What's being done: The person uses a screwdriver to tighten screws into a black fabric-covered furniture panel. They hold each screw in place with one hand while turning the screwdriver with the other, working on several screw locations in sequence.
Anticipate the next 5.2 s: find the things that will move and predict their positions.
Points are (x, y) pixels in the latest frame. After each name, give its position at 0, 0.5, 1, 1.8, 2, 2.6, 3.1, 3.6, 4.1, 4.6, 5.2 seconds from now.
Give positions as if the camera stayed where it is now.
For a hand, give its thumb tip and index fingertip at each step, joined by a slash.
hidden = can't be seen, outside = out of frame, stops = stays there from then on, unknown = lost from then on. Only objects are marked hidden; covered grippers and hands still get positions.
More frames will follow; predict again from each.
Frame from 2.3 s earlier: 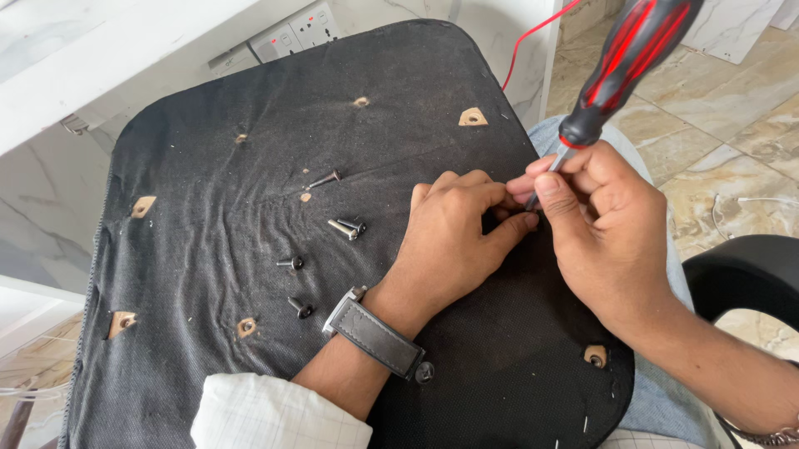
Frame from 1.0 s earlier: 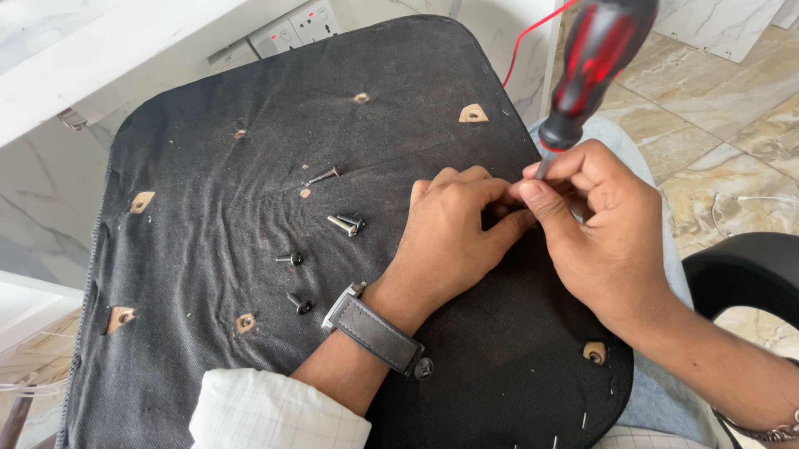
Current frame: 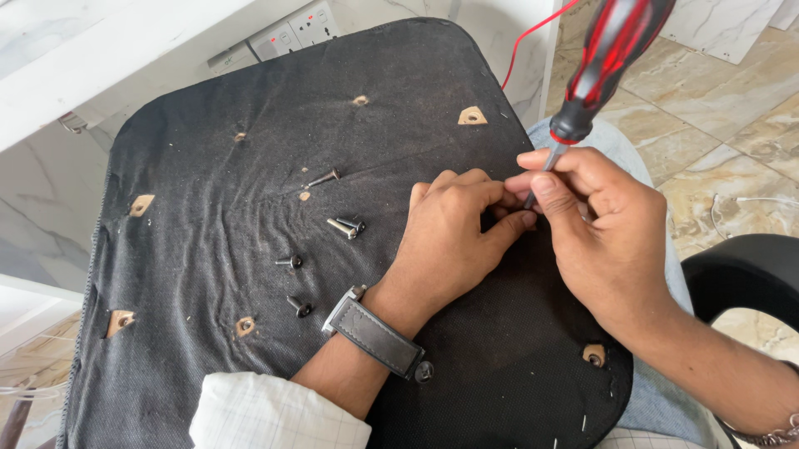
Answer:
red and black screwdriver: (594, 80) (571, 89) (592, 87) (590, 83) (589, 82) (564, 81) (562, 80) (566, 89) (578, 90) (582, 83) (595, 86)
right hand: (539, 179)/(527, 169) (515, 191)/(528, 189) (538, 179)/(520, 178) (536, 179)/(521, 172) (534, 181)/(526, 177) (526, 188)/(517, 175) (521, 190)/(520, 185) (518, 192)/(521, 183) (519, 188)/(531, 187) (529, 182)/(533, 187) (530, 180)/(539, 181)

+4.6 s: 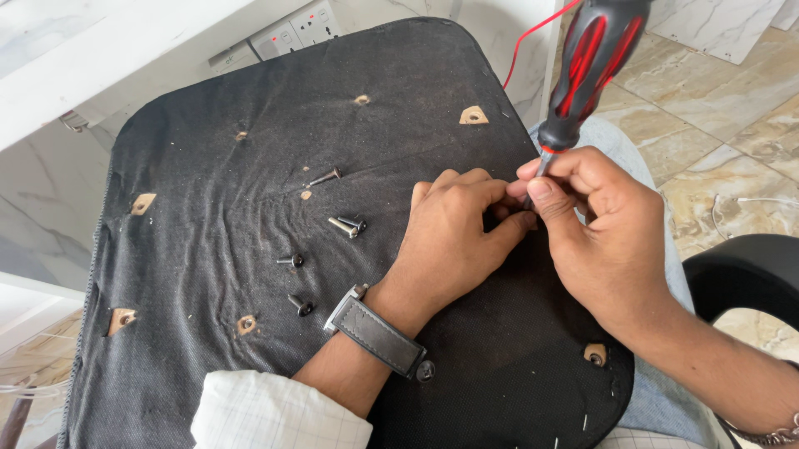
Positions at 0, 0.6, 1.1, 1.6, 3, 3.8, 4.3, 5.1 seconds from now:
red and black screwdriver: (584, 82) (597, 86) (601, 86) (599, 83) (595, 84) (568, 93) (586, 86) (567, 89)
right hand: (531, 181)/(534, 186) (532, 179)/(540, 180) (545, 177)/(522, 166) (541, 176)/(528, 172) (536, 180)/(524, 182) (524, 188)/(534, 191) (536, 180)/(524, 182) (516, 190)/(535, 192)

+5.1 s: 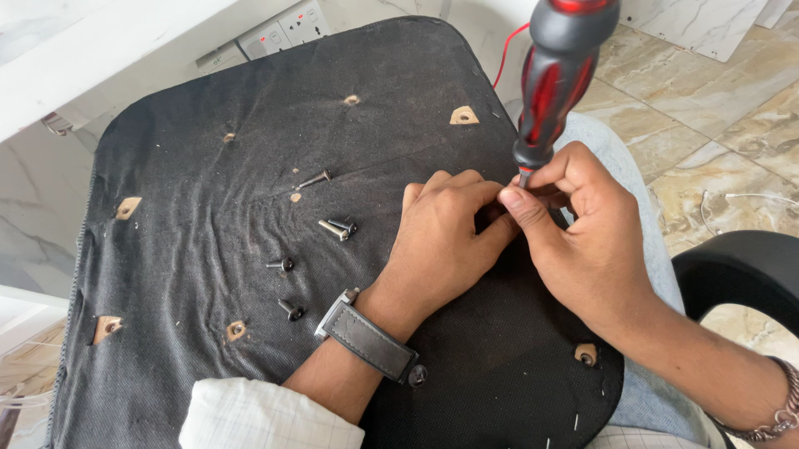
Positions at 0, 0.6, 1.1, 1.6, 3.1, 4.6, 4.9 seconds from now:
red and black screwdriver: (553, 90) (562, 91) (577, 97) (549, 96) (559, 84) (574, 101) (560, 89)
right hand: (504, 191)/(523, 192) (506, 186)/(526, 190) (501, 189)/(518, 183) (510, 188)/(522, 191) (518, 178)/(512, 181) (505, 188)/(522, 183) (515, 185)/(514, 182)

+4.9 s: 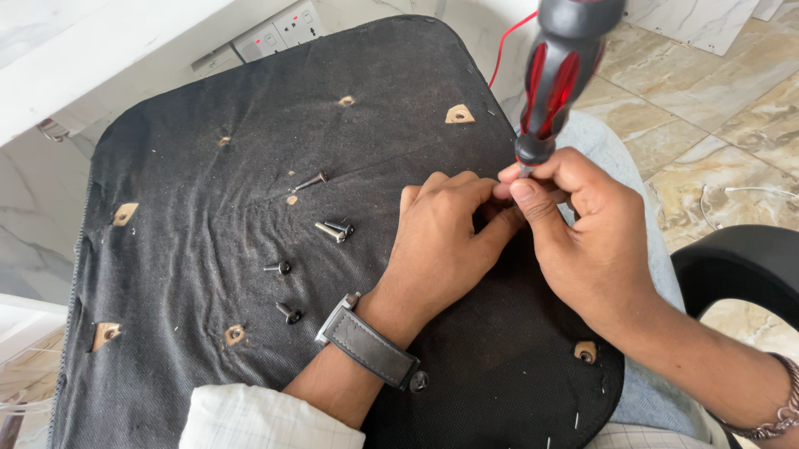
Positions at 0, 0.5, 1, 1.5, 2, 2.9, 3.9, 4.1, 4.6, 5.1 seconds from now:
red and black screwdriver: (556, 87) (563, 84) (559, 88) (551, 90) (555, 84) (546, 97) (542, 88) (541, 88) (553, 87) (534, 92)
right hand: (512, 184)/(511, 181) (512, 181)/(517, 186) (508, 180)/(521, 183) (505, 183)/(523, 186) (526, 176)/(512, 180) (502, 189)/(519, 187) stops

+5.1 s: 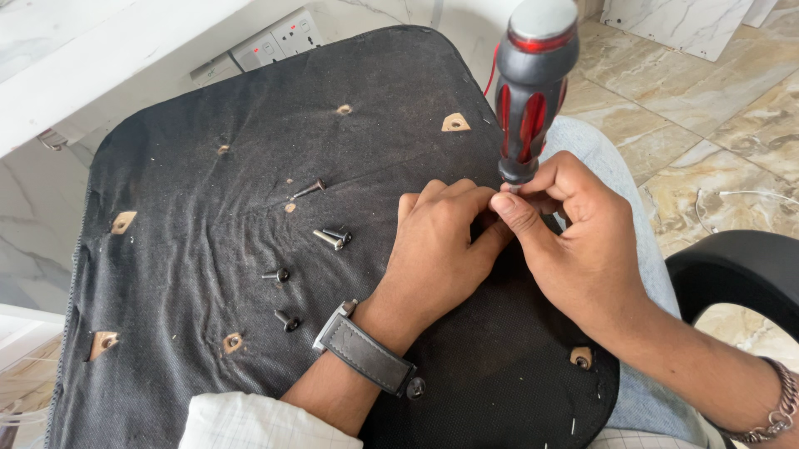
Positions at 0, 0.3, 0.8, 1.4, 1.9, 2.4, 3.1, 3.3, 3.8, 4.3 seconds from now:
red and black screwdriver: (529, 102) (534, 91) (545, 91) (547, 93) (553, 93) (575, 92) (541, 97) (535, 94) (551, 98) (558, 92)
right hand: (497, 197)/(509, 196) (508, 190)/(506, 193) (518, 186)/(503, 185) (515, 187)/(507, 189) (519, 187)/(509, 188) (523, 184)/(504, 175) (503, 194)/(506, 192) (512, 191)/(502, 193) (507, 195)/(520, 195) (515, 189)/(515, 186)

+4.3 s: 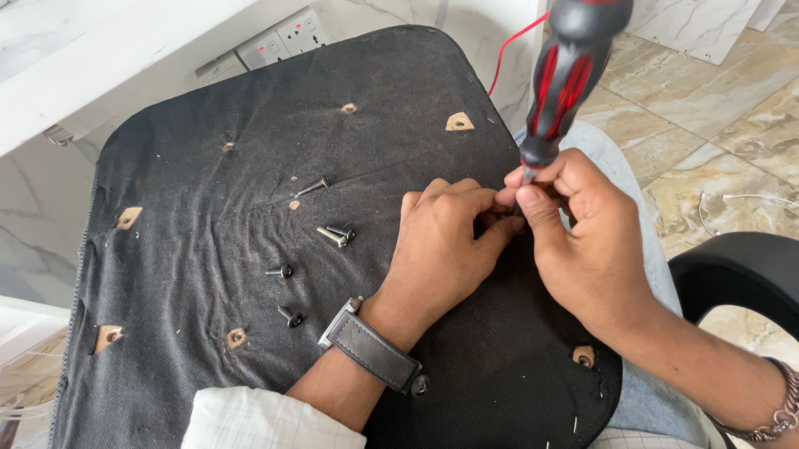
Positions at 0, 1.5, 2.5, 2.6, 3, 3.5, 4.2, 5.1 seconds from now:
red and black screwdriver: (563, 91) (559, 87) (567, 99) (579, 92) (578, 91) (567, 94) (552, 119) (557, 96)
right hand: (519, 188)/(519, 185) (517, 184)/(511, 191) (509, 192)/(520, 189) (517, 188)/(511, 179) (536, 177)/(507, 165) (537, 181)/(504, 183) (523, 198)/(498, 191) (524, 190)/(505, 186)

